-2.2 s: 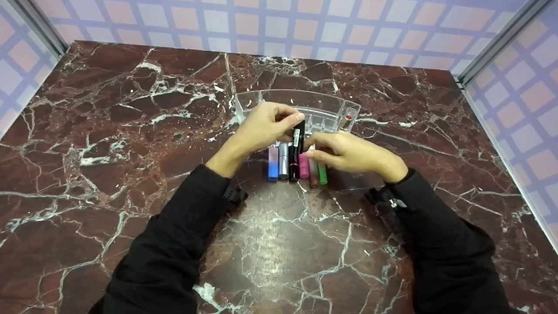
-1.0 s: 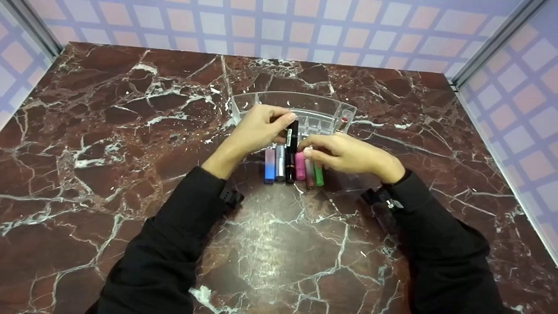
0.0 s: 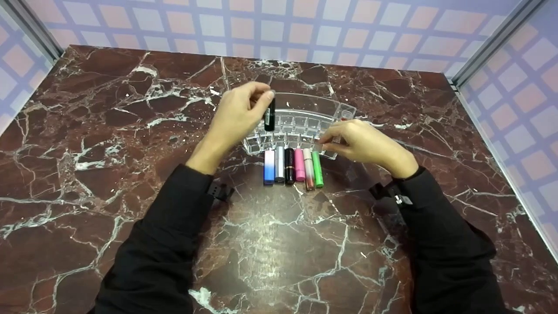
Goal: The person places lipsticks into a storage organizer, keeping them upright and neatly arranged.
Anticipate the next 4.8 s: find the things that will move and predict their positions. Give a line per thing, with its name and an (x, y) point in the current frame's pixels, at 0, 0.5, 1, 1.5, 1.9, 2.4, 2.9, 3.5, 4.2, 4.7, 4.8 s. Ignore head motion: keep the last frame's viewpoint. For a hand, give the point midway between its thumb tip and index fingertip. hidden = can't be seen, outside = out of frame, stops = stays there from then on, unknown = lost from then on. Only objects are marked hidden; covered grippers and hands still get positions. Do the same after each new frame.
black lipstick with clear cap and white label: (269, 113) (257, 109) (250, 111) (250, 114) stops
left hand: (268, 92) (256, 89) (251, 91) (250, 97) (249, 101) (247, 105) (247, 105) (246, 104) (248, 108) (241, 129) (241, 132)

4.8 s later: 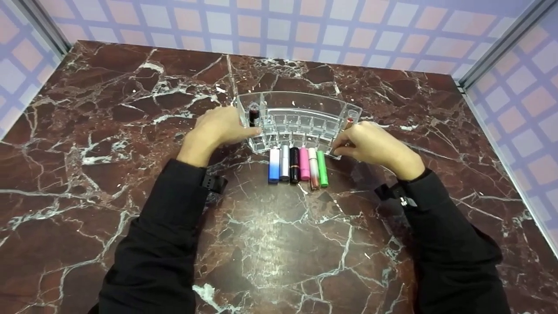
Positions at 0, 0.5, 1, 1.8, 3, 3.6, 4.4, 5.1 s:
left hand: (247, 130) (250, 137) stops
right hand: (331, 149) (331, 150) (331, 150) (331, 149) (330, 147) (322, 156) (324, 159) (329, 164)

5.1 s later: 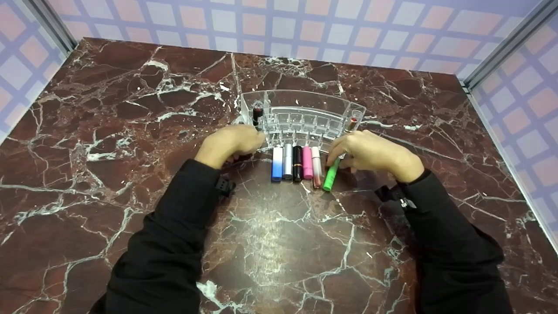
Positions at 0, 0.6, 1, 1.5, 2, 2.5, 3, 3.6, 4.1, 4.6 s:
green lipstick: (332, 173) (335, 174) (335, 174) (335, 174) (334, 171) (320, 152) (314, 143) (314, 137) (312, 134) (309, 129)
left hand: (255, 138) (255, 139) (255, 139) (255, 140) (255, 139) (252, 139) (256, 135) (269, 132) (295, 145) (290, 139)
right hand: (332, 163) (334, 164) (333, 166) (333, 166) (333, 160) (320, 143) (318, 137) (319, 131) (316, 129) (316, 126)

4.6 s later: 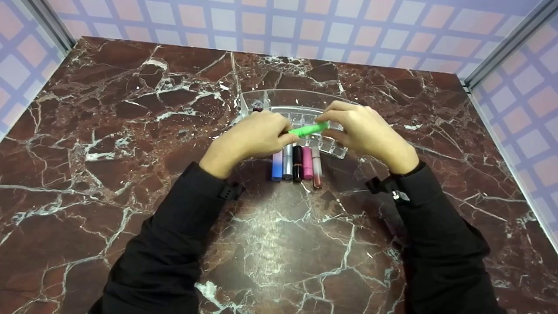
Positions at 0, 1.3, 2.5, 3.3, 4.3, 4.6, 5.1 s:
left hand: (290, 139) (288, 139) (293, 149) (297, 152) (300, 157) (302, 159) (304, 160)

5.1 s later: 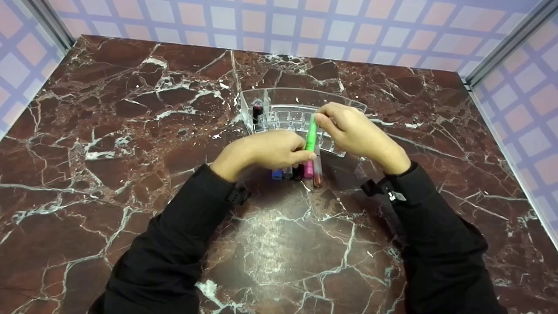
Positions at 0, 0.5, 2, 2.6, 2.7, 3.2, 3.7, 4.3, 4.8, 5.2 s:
green lipstick: (311, 134) (313, 134) (316, 133) (322, 123) (325, 120) (336, 106) (340, 105) (339, 113) (338, 117) (338, 117)
left hand: (304, 158) (309, 160) (309, 157) (306, 147) (304, 143) (282, 127) (270, 132) (258, 133) stops
right hand: (312, 117) (311, 119) (314, 120) (322, 106) (325, 103) (340, 88) (341, 92) (338, 103) stops

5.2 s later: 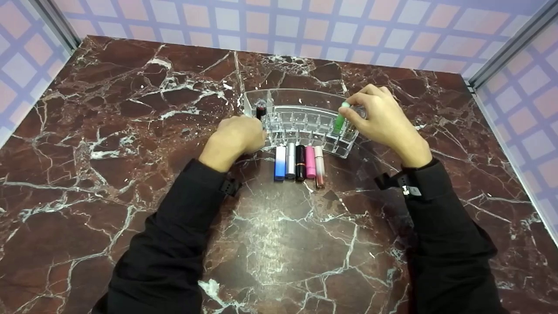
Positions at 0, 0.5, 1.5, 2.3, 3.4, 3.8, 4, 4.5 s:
right hand: (339, 108) (340, 109) (346, 100) (355, 120) (350, 143) (347, 147) stops

